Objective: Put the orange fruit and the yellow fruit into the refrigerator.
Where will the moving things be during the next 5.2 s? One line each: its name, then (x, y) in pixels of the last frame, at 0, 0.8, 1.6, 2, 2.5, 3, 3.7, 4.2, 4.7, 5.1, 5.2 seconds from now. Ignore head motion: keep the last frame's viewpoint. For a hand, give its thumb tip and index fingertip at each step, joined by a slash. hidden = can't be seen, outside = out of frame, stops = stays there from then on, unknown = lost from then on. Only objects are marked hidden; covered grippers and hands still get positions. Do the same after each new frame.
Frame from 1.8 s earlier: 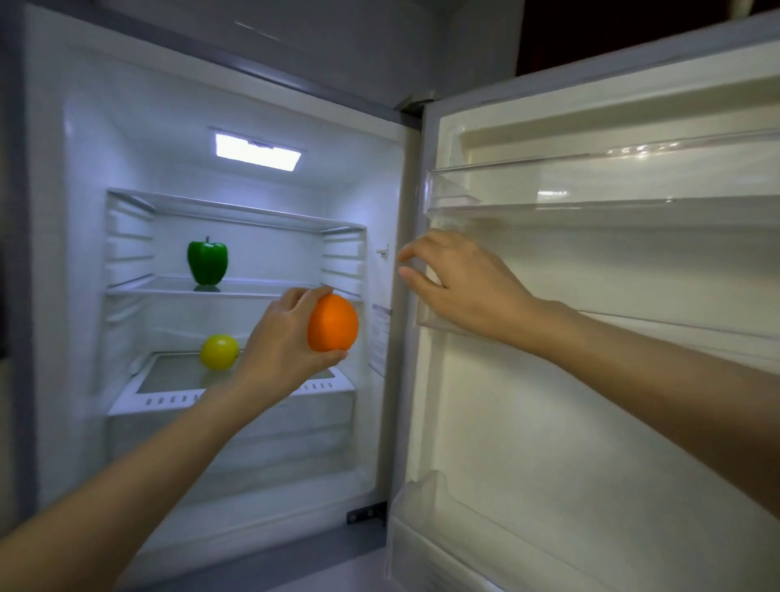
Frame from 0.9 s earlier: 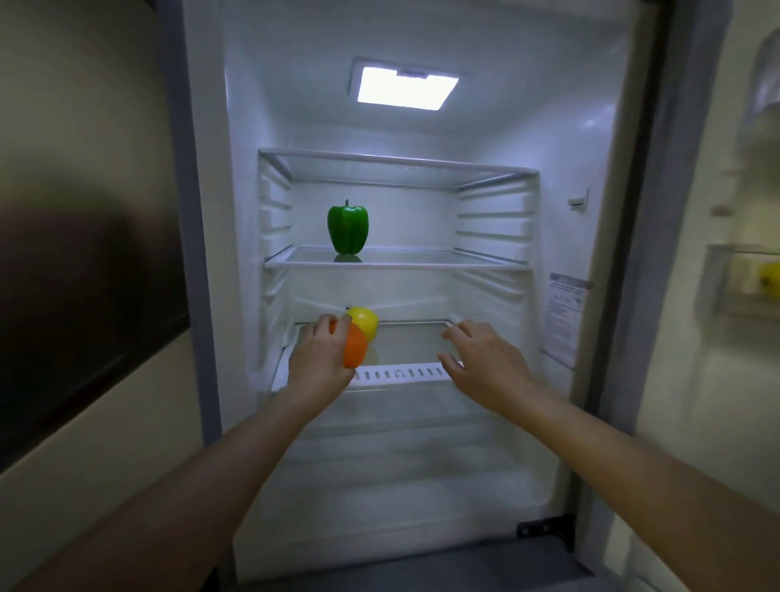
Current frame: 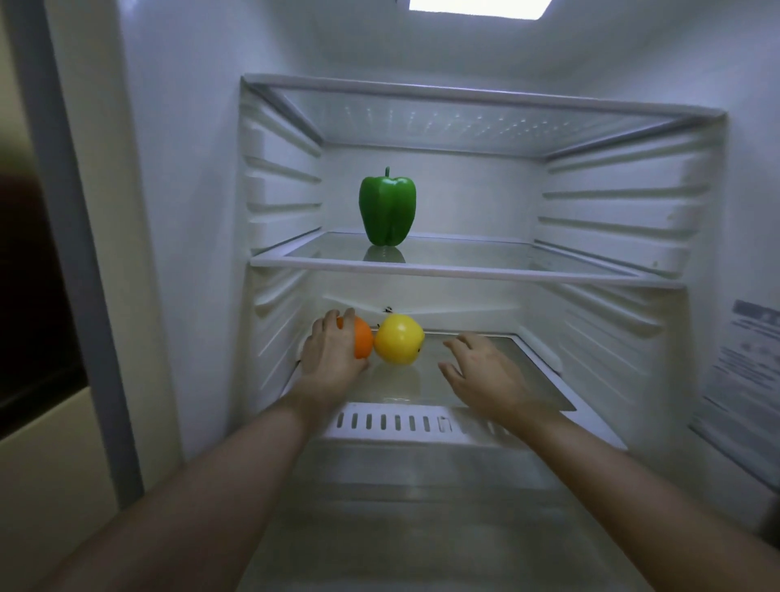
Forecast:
orange: (352, 338) (335, 339) stops
left hand: (367, 359)/(349, 308) (380, 426)/(362, 387) unknown
right hand: (442, 357)/(448, 345) (459, 442)/(471, 412) unknown

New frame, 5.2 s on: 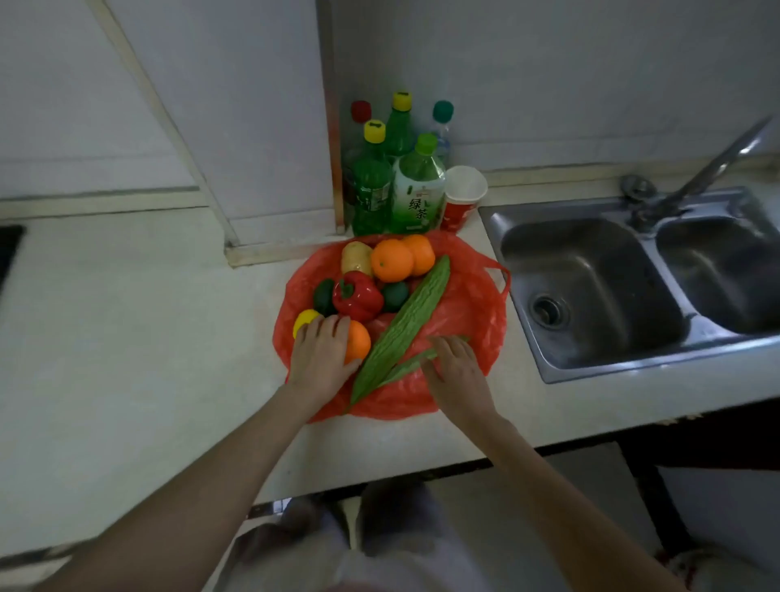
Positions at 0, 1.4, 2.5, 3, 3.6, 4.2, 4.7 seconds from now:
orange: (350, 341) (203, 421) hidden hidden hidden hidden hidden
left hand: (359, 359)/(346, 315) (235, 431)/(189, 399) unknown
right hand: (429, 362)/(431, 343) (327, 341)/(302, 317) unknown

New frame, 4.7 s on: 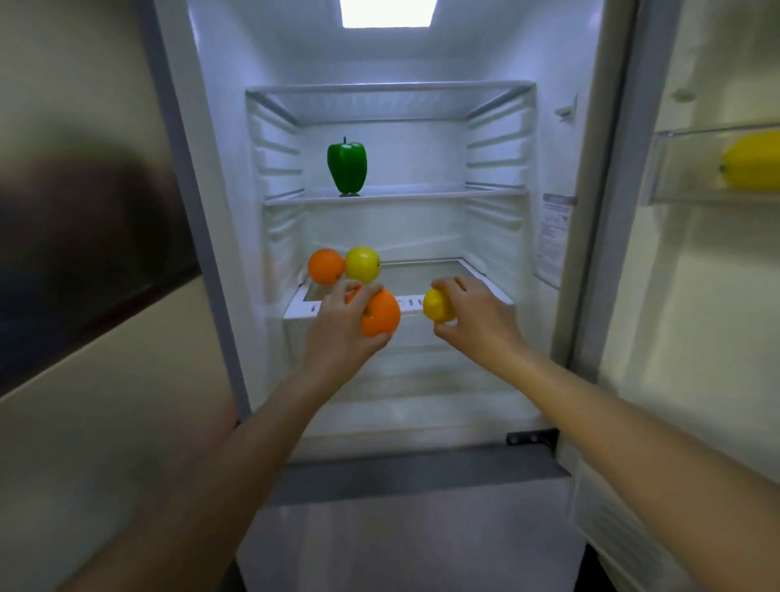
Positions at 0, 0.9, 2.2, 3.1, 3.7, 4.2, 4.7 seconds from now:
orange: (375, 312) (414, 260) (401, 263) (401, 263) (401, 263) (401, 263) hidden
small yellow lemon: (440, 304) (467, 271) (537, 299) outside outside outside outside
left hand: (390, 332)/(377, 283) (418, 272)/(420, 243) (447, 310)/(437, 276) (649, 156)/(623, 79) (745, 206)/(747, 108) outside unknown
right hand: (438, 320)/(434, 284) (465, 286)/(467, 258) (530, 319)/(524, 269) outside outside outside unknown

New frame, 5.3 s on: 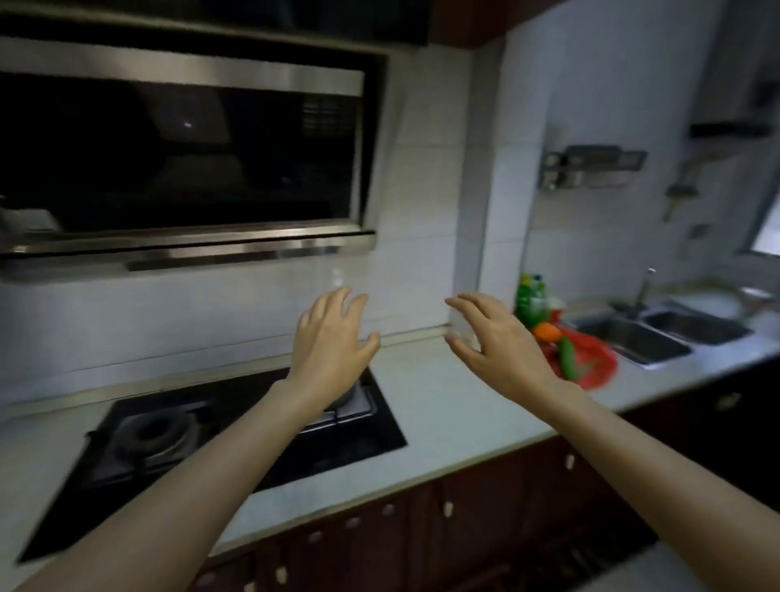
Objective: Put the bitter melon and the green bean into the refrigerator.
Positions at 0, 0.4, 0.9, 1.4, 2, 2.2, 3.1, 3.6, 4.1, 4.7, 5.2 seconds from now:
green bitter melon: (567, 358) (567, 358) (567, 358) (567, 358) (567, 358) (567, 358) (573, 345) (560, 345) (545, 343) (530, 402) (474, 544)
long green bean: hidden hidden (588, 372) (588, 372) (588, 372) (588, 372) (589, 371) (571, 390) (558, 356) (499, 385) (376, 449)
left hand: (376, 329)/(363, 291) (497, 320)/(491, 297) (542, 352)/(535, 334) (577, 375)/(567, 364) (588, 362)/(576, 354) (590, 360)/(575, 352) (590, 357)/(573, 339) (587, 360)/(566, 342) (578, 360)/(558, 344) (575, 432)/(554, 416) (526, 587)/outside
right hand: (448, 331)/(449, 297) (540, 336)/(543, 312) (599, 379)/(607, 362) (649, 384)/(651, 374) (616, 359)/(613, 349) (616, 359)/(611, 350) (607, 357)/(598, 354) (597, 373)/(585, 370) (583, 344)/(574, 338) (534, 367)/(524, 362) (429, 415)/(413, 409)

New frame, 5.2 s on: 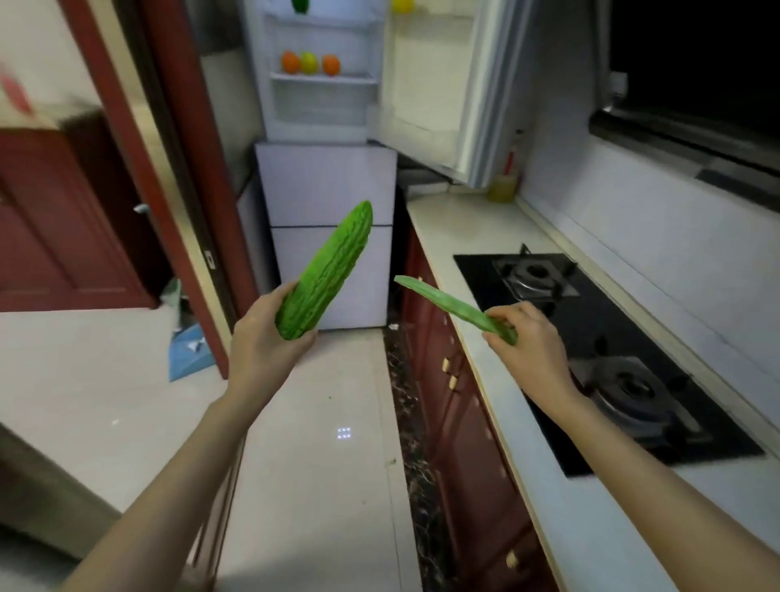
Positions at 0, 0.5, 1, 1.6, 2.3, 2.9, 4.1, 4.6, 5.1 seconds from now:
green bitter melon: (325, 271) (294, 144) (265, 47) outside outside (318, 7) stops
long green bean: (455, 306) (391, 164) (327, 64) outside outside outside (324, 5) (325, 14) (321, 12)
left hand: (313, 336)/(299, 284) (292, 183)/(277, 140) (262, 81)/(250, 44) (278, 27)/outside (291, 13)/outside (305, 10)/outside outside outside outside
right hand: (484, 333)/(486, 314) (412, 177)/(412, 164) (344, 79)/(343, 68) (337, 16)/(336, 6) outside (344, 1)/outside (346, 1)/outside (346, 12)/(338, 9) outside

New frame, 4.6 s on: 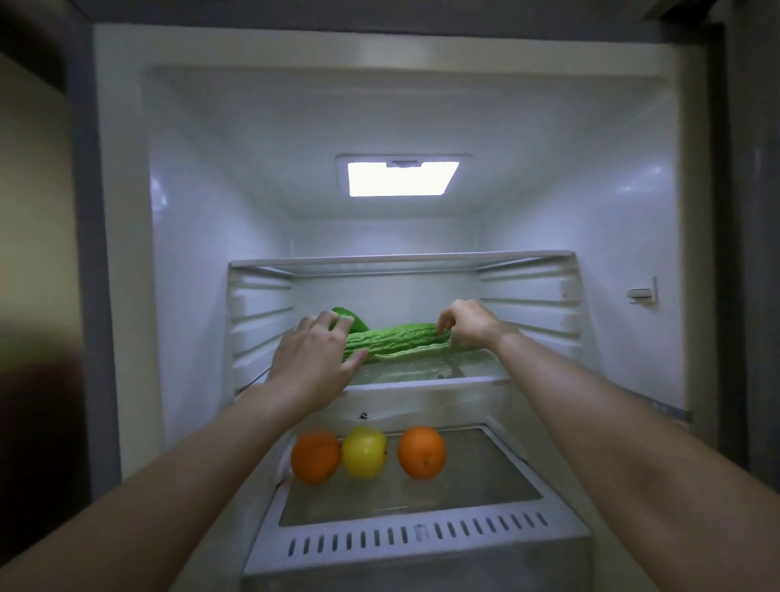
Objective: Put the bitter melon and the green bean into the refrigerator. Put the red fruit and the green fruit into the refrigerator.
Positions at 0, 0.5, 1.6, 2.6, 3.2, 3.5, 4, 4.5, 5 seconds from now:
right hand: (458, 342)/(439, 337) (438, 317)/(439, 303) unknown

